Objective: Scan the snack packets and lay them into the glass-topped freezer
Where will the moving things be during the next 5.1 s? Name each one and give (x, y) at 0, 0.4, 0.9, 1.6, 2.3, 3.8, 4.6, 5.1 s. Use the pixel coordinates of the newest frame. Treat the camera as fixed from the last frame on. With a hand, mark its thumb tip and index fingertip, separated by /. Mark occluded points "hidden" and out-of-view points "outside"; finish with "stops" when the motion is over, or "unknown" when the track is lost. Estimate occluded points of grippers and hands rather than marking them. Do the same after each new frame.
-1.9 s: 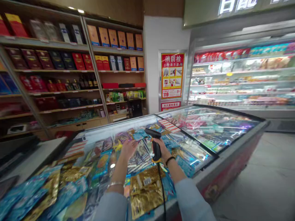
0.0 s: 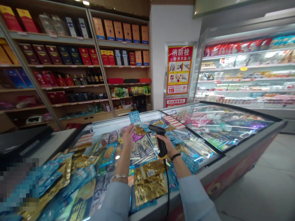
black and yellow barcode scanner: (160, 141) (153, 142) (91, 155) (83, 163) (84, 162) (86, 161) (86, 163) (121, 150)
small blue snack packet: (135, 117) (119, 113) (48, 147) (48, 165) (54, 161) (50, 161) (53, 161) (51, 160)
left hand: (126, 127)/(132, 124) (108, 125)/(115, 120) (39, 149)/(48, 155) (53, 160)/(48, 168) (54, 162)/(48, 166) (46, 162)/(33, 161) (47, 162)/(45, 162) (46, 157)/(41, 157)
right hand: (157, 135)/(157, 139) (151, 135)/(149, 139) (89, 146)/(89, 152) (80, 155)/(79, 160) (81, 154)/(79, 160) (83, 153)/(83, 159) (83, 154)/(82, 159) unknown

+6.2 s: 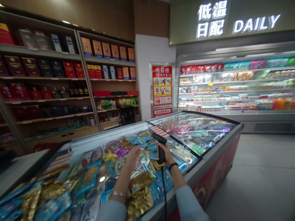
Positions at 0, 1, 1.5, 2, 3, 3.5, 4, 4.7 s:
black and yellow barcode scanner: (161, 149) (153, 147) (152, 150) (151, 151) (154, 150) (130, 157) (56, 190) (65, 191)
small blue snack packet: hidden (128, 138) (126, 139) (124, 141) (135, 143) (97, 153) outside (12, 199)
left hand: (136, 147)/(137, 147) (123, 142)/(121, 137) unknown
right hand: (159, 142)/(158, 146) (150, 141)/(150, 144) (150, 143)/(147, 147) (149, 145)/(146, 149) (151, 146)/(148, 149) (126, 152)/(123, 156) (54, 181)/(49, 189) (60, 183)/(54, 190)

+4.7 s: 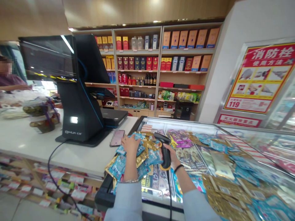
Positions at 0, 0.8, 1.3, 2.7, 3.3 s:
black and yellow barcode scanner: (165, 150) (166, 150) (173, 150) (282, 172) (276, 172)
left hand: (138, 138)/(134, 135) (132, 133)/(128, 133) (143, 129)/(141, 128) (226, 180)/(221, 172) (218, 182)/(211, 173)
right hand: (163, 143)/(158, 146) (165, 143)/(159, 145) (175, 141)/(166, 143) (284, 165)/(267, 163) (277, 164)/(261, 162)

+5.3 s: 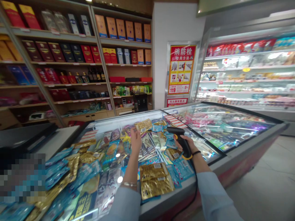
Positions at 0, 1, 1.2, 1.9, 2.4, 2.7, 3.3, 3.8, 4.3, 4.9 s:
black and yellow barcode scanner: (181, 141) (91, 154) (87, 158) (88, 160) (94, 155) (113, 144) (173, 139) (185, 147) stops
gold foil snack packet: (143, 126) (43, 161) (56, 159) (71, 158) (60, 160) stops
gold foil snack packet: (153, 171) (153, 171) (153, 171) (153, 171) (153, 171) (153, 171) (153, 171) (153, 171) (153, 171) (151, 154)
left hand: (141, 129)/(139, 127) (25, 162)/(34, 159) (37, 159)/(41, 159) (53, 161)/(57, 158) (35, 161)/(41, 157) (51, 149)/(57, 147) (140, 136)/(143, 136) (150, 170)/(151, 157) (146, 175)/(149, 162) (145, 161)/(144, 154)
right hand: (181, 135)/(175, 138) (89, 145)/(84, 151) (84, 151)/(80, 156) (85, 153)/(80, 159) (93, 146)/(86, 153) (112, 134)/(106, 141) (172, 133)/(167, 135) (186, 142)/(179, 143) stops

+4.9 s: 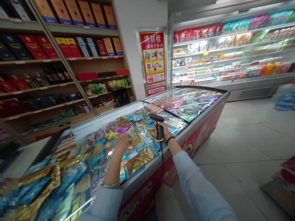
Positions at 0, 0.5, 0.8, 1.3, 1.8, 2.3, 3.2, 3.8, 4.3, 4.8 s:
black and yellow barcode scanner: (158, 127) (159, 127) (158, 128) (158, 128) (151, 131) (101, 155) (85, 171) (88, 170) (117, 142) (158, 126)
gold foil snack packet: (134, 141) (132, 122) (133, 118) (130, 121) (99, 127) (2, 182) (24, 185) (23, 187) (29, 179) (29, 179)
left hand: (130, 148)/(128, 143) (131, 125)/(129, 121) (130, 123)/(126, 118) (131, 123)/(126, 117) (94, 132)/(86, 126) outside (1, 203)/outside (3, 200)/outside (64, 147)/(48, 147) (137, 125)/(135, 122)
right hand: (158, 122)/(155, 125) (158, 122)/(155, 125) (157, 123)/(154, 127) (157, 123)/(154, 127) (151, 125)/(145, 128) (98, 149)/(94, 154) (82, 162)/(77, 170) (85, 162)/(80, 169) (115, 136)/(111, 143) (157, 121)/(152, 123)

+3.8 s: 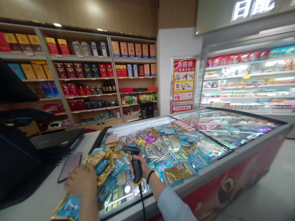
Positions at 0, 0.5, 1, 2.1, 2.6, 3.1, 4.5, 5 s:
black and yellow barcode scanner: (136, 163) (163, 147) (198, 143) (198, 146) (204, 141) (203, 142) (201, 147) (202, 144)
small blue snack packet: hidden hidden hidden hidden (178, 143) (181, 144) (167, 127) (162, 126)
left hand: (90, 163)/(78, 166) (125, 139)/(115, 136) (173, 137)/(171, 134) (169, 139)/(169, 140) (173, 142)/(171, 140) (178, 145)/(174, 139) (165, 134)/(167, 129) (160, 131)/(162, 127)
right hand: (134, 155)/(129, 160) (162, 141)/(157, 146) (198, 137)/(191, 139) (198, 141)/(193, 143) (204, 136)/(200, 139) (202, 136)/(199, 139) (200, 142)/(193, 143) (203, 138)/(196, 140)

